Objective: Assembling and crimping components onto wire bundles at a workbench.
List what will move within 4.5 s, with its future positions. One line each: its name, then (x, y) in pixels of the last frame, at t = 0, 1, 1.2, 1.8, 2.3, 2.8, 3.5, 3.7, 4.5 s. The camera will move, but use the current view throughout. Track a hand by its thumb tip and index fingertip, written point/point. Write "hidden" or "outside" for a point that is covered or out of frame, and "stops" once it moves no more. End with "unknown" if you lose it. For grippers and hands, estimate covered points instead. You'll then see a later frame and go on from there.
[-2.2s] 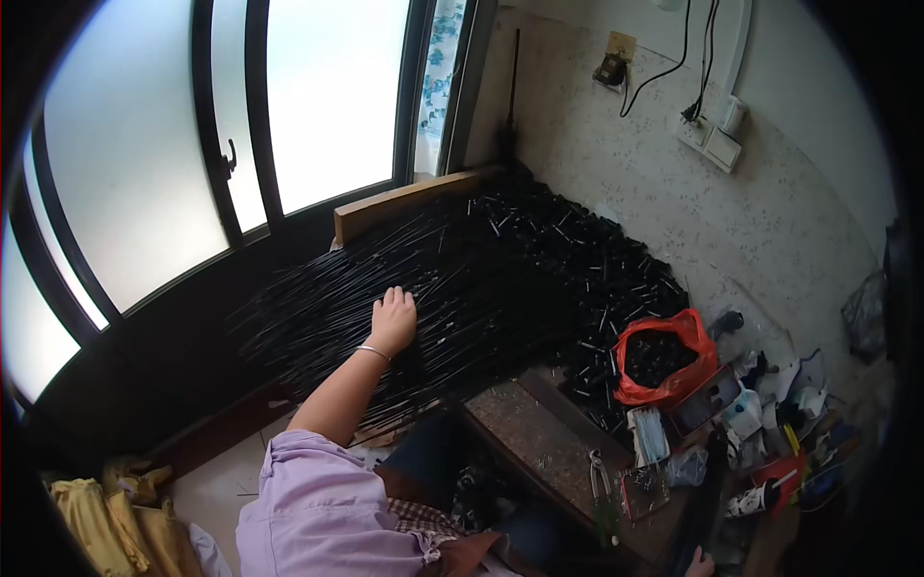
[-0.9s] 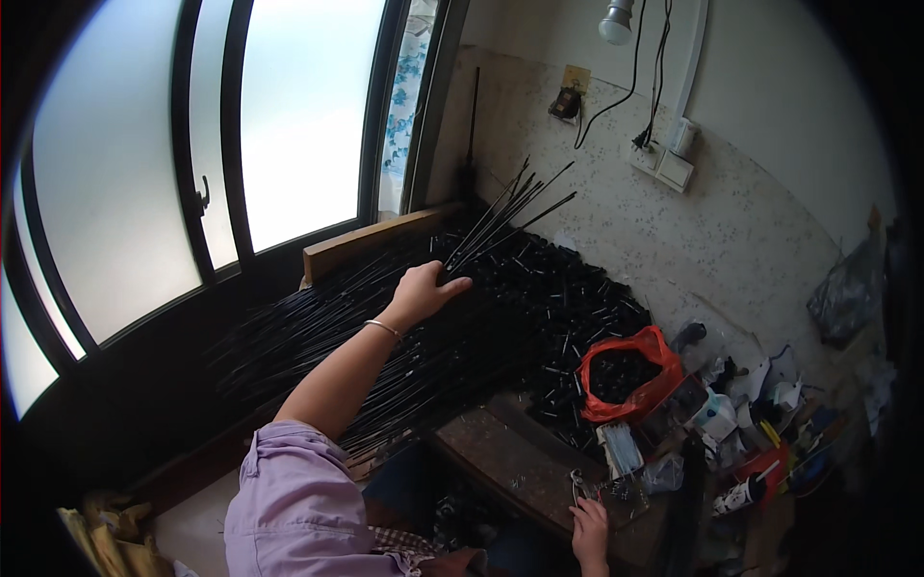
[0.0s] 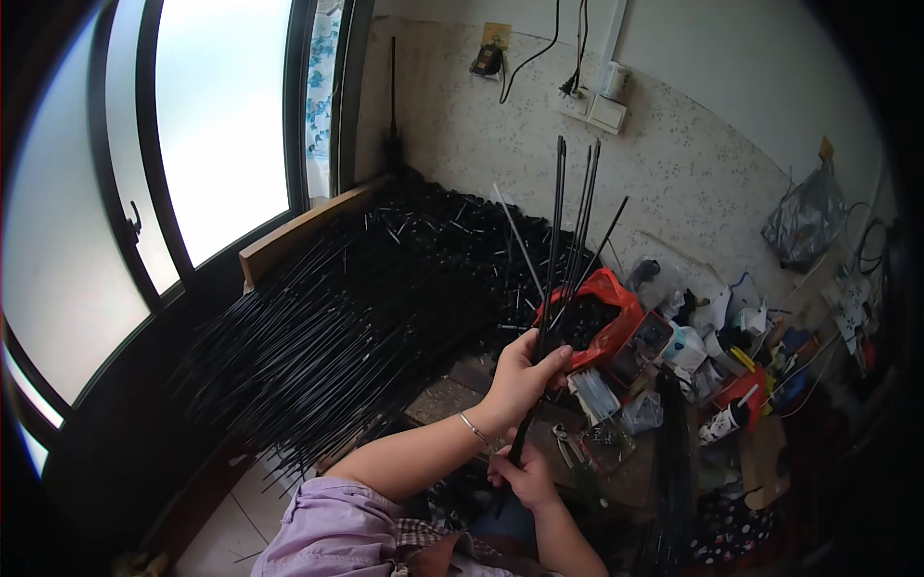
bundle of black umbrella ribs: (549, 325) (487, 307) (510, 343) (571, 371) (566, 376) (567, 394) (530, 458) (525, 444) (516, 431)
left hand: (569, 349)/(564, 342) (485, 326)/(499, 342) (533, 346)/(549, 358) (436, 349)/(434, 353) (330, 327)/(326, 325) (432, 319)/(437, 326) (531, 490)/(547, 485) (512, 485)/(526, 478) (490, 489)/(514, 484)
right hand: (501, 456)/(516, 420) (619, 424)/(603, 422) (549, 431)/(558, 411) (563, 438)/(551, 433) (555, 440)/(549, 427) (548, 439)/(544, 429) (562, 422)/(523, 423) (579, 372)/(546, 379) (549, 393)/(523, 390)

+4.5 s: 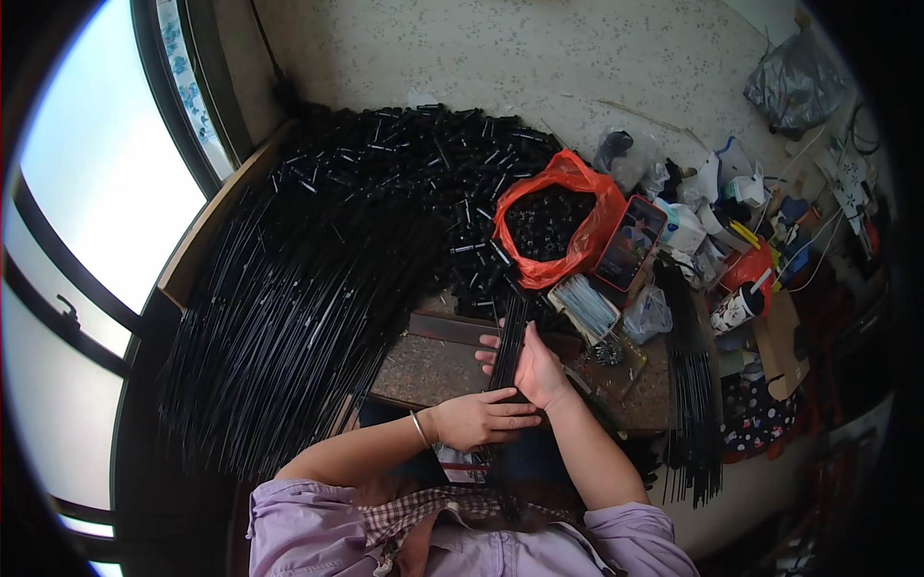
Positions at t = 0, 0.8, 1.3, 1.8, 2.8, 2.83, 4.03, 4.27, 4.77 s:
bundle of black umbrella ribs: (504, 375) (498, 382) (493, 368) (503, 357) (499, 378) (498, 378) (486, 375) stops
thin metal wire: hidden hidden hidden (581, 301) (552, 405) (552, 405) hidden hidden hidden
thin metal wire: hidden hidden hidden hidden hidden hidden hidden (584, 304) (510, 328)
left hand: (492, 445)/(517, 434) (514, 434)/(519, 419) (538, 440)/(555, 422) (537, 422)/(553, 407) (543, 428)/(547, 408) (544, 428)/(549, 407) (470, 447)/(498, 399) (466, 464)/(494, 400) (466, 442)/(496, 395)
right hand: (531, 323)/(499, 323) (515, 430)/(516, 388) (573, 315)/(547, 302) (585, 312)/(587, 307) (573, 415)/(564, 404) (574, 415)/(565, 403) (566, 301)/(567, 298) (586, 312)/(589, 310) (531, 332)/(523, 328)

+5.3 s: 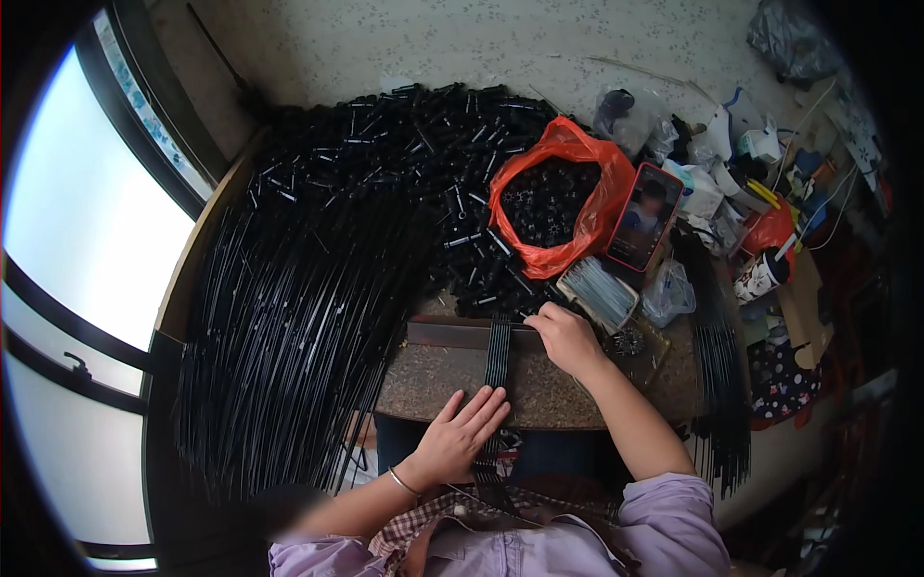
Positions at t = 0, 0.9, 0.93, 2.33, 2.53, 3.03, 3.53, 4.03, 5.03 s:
bundle of black umbrella ribs: (495, 382) (496, 383) (498, 382) (495, 391) (493, 394) (496, 394) (497, 393) (499, 393) (492, 451)
thin metal wire: (517, 326) (524, 327) (524, 326) (605, 284) hidden hidden hidden hidden hidden
left hand: (480, 443)/(507, 402) (484, 454)/(506, 402) (484, 454)/(507, 403) (479, 446)/(508, 411) (478, 448)/(506, 415) (476, 453)/(506, 414) (476, 459)/(508, 415) (477, 464)/(508, 414) (509, 483)/(514, 423)
right hand: (542, 328)/(530, 321) (553, 326)/(545, 322) (552, 327)/(543, 322) (612, 293)/(613, 285) (579, 294)/(568, 277) (538, 330)/(531, 326) (541, 330)/(533, 328) (528, 325)/(527, 316) (548, 547)/(518, 524)

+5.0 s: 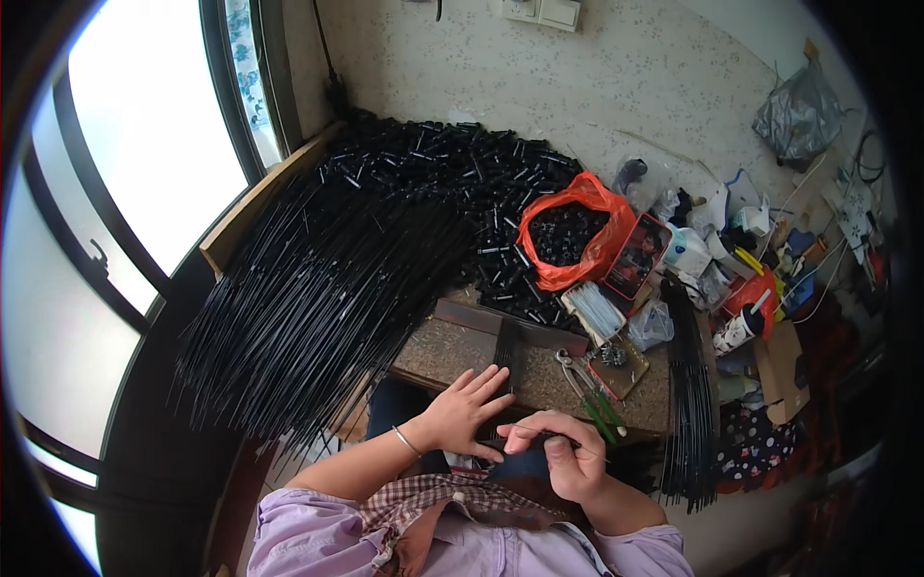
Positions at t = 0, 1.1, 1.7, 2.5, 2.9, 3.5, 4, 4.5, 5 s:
bundle of black umbrella ribs: (500, 392) (623, 352) (512, 434) (509, 433) (503, 460) (490, 466) (491, 465) (491, 462) (494, 455)
black plastic umbrella runner: hidden hidden hidden (479, 294) (464, 348) (460, 379) (460, 377) (457, 387) (480, 394)
small black plastic hub: hidden hidden hidden hidden (473, 355) (498, 390) (500, 390) stops
left hand: (498, 451)/(512, 394) (545, 443)/(564, 400) (529, 354)/(561, 318) (482, 309)/(479, 293) (490, 364)/(484, 358) (484, 396)/(491, 385) (491, 397)/(494, 386) (492, 403)/(494, 386) (502, 401)/(500, 388)
right hand: (551, 440)/(523, 430) (633, 344)/(611, 332) (534, 389)/(521, 385) (533, 387)/(527, 385) (537, 401)/(533, 397) (511, 404)/(517, 398) (508, 406)/(514, 399) (508, 406)/(513, 399) (509, 403)/(504, 401)

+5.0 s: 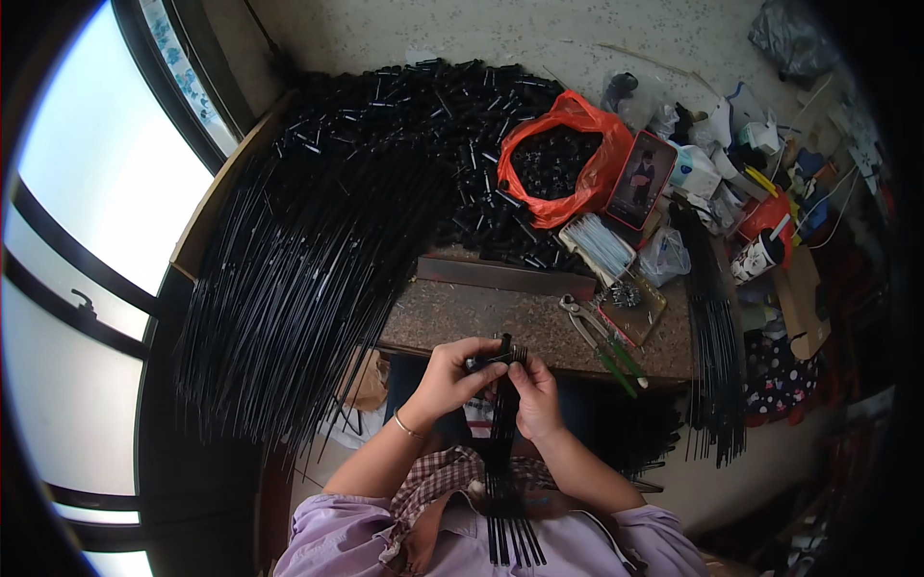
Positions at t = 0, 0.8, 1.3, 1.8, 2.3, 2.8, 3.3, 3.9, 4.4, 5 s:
bundle of black umbrella ribs: (501, 428) (501, 443) (501, 452) (501, 445) (503, 448) (503, 443) (502, 451) (497, 453) (499, 454) (508, 466)
black plastic umbrella runner: (476, 362) (459, 362) (463, 367) (508, 345) (509, 343) (508, 337) (497, 350) (527, 365) (532, 359) (516, 430)
small black plastic hub: (505, 349) (493, 368) (497, 388) (506, 377) hidden hidden hidden hidden hidden hidden
left hand: (502, 368)/(499, 352) (482, 397)/(476, 384) (490, 401)/(487, 388) (518, 337)/(543, 334) (508, 358)/(513, 332) (511, 346)/(518, 327) (502, 359)/(501, 348) (517, 407)/(509, 377) (518, 400)/(517, 372) (496, 440)/(498, 429)
right hand: (512, 366)/(506, 364) (505, 389)/(484, 381) (510, 401)/(489, 391) (512, 385)/(507, 386) (514, 383)/(506, 384) (511, 378)/(504, 382) (508, 389)/(502, 387) (525, 395)/(513, 378) (533, 392)/(512, 364) (519, 447)/(500, 436)

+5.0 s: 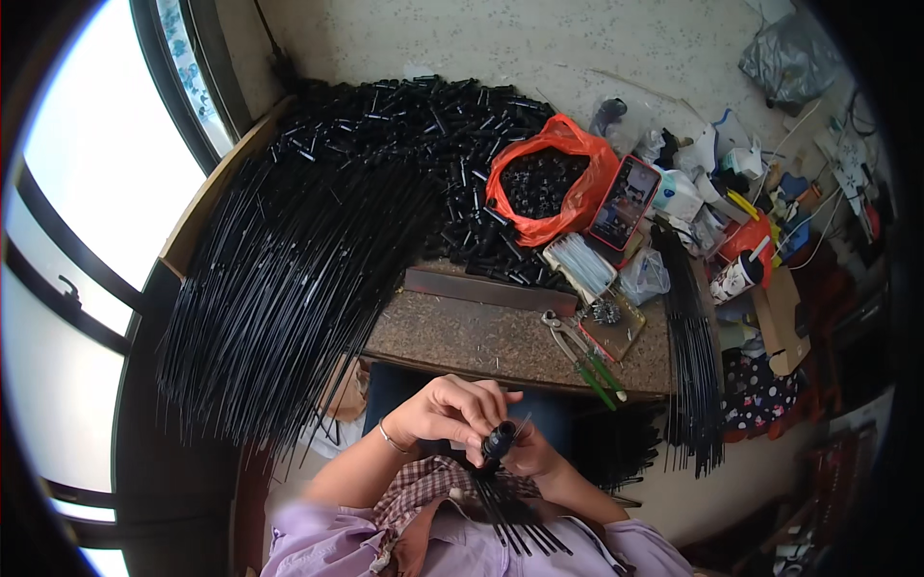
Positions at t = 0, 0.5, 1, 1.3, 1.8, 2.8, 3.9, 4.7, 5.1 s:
bundle of black umbrella ribs: (491, 473) (510, 399) (471, 427) (473, 401) (468, 403) (465, 393) (425, 332) (414, 344) (419, 344)
green-handled pliers: (580, 353) (580, 353) (580, 353) (580, 353) (580, 353) (580, 353) (543, 395) (528, 377) (538, 382)
black plastic umbrella runner: (500, 439) (537, 353) (484, 409) (488, 364) (494, 368) (466, 375) (427, 294) (423, 317) (433, 319)
left hand: (480, 447)/(483, 436) (496, 409)/(504, 341) (476, 445)/(488, 415) (482, 409)/(491, 380) (477, 401)/(489, 371) (489, 403)/(486, 390) (486, 421)/(445, 267) (489, 414)/(459, 295) (489, 431)/(476, 321)
right hand: (502, 455)/(483, 444) (520, 385)/(524, 372) (483, 429)/(491, 413) (486, 404)/(496, 381) (488, 402)/(498, 387) (479, 402)/(497, 362) (562, 449)/(565, 426) (539, 429)/(552, 393) (555, 418)/(565, 387)

